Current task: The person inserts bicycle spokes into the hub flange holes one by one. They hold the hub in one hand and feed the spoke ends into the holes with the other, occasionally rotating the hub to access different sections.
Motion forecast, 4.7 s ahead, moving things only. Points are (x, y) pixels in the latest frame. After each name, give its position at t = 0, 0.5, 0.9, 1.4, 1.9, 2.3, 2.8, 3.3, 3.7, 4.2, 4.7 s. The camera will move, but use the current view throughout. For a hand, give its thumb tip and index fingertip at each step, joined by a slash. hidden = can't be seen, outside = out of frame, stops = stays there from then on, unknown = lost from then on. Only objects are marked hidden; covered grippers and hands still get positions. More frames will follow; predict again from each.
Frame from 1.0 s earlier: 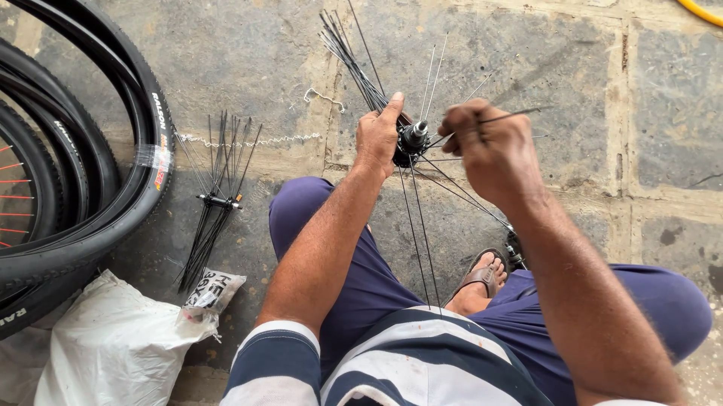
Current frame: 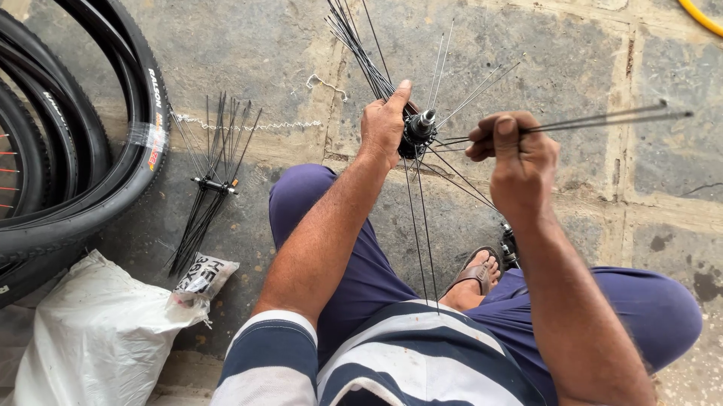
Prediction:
black bicycle hub with spokes: (416, 132) (417, 132) (418, 134) (412, 129) (362, 120) (376, 118) (432, 119) (420, 128) (430, 138) (434, 140) (436, 140)
small bunch of black spokes: (554, 127) (496, 118) (533, 110) hidden hidden hidden hidden hidden hidden hidden hidden
small bunch of black spokes: hidden hidden hidden hidden hidden hidden hidden hidden hidden (596, 145) (568, 107)
left hand: (404, 85)/(412, 109) (404, 83)/(411, 107) (407, 83)/(413, 107) (399, 79)/(402, 104) (340, 79)/(353, 95) (359, 79)/(370, 88) (416, 70)/(424, 87) (399, 80)/(408, 100) (411, 90)/(419, 111) (414, 91)/(423, 114) (416, 91)/(426, 115)
right hand: (503, 120)/(483, 128) (460, 117)/(452, 127) (490, 101)/(467, 105) (497, 153)/(540, 105) (645, 286)/(648, 284) (563, 279)/(565, 281) (561, 237)/(563, 238) (651, 286)/(653, 285) outside (540, 150)/(571, 147) (512, 124)/(531, 124)

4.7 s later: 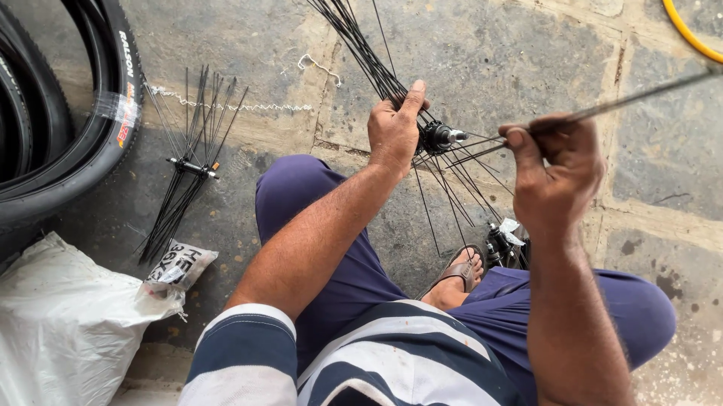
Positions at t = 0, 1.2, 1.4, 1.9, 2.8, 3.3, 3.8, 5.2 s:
black bicycle hub with spokes: (435, 138) (434, 132) (433, 131) (433, 131) (427, 137) (380, 87) (212, 34) hidden
small bunch of black spokes: (576, 117) (467, 146) (510, 162) (515, 175) hidden hidden hidden hidden
left hand: (419, 85)/(426, 112) (412, 82)/(420, 103) (412, 80)/(420, 101) (412, 80)/(420, 101) (423, 83)/(422, 95) (434, 5)/(410, 28) (151, 4)/outside (397, 111)/(397, 100)
right hand: (518, 129)/(537, 131) (457, 160)/(467, 154) (508, 146)/(516, 141) (468, 162)/(484, 161) (506, 195)/(523, 175) (518, 205)/(533, 181) (484, 206)/(499, 191) outside

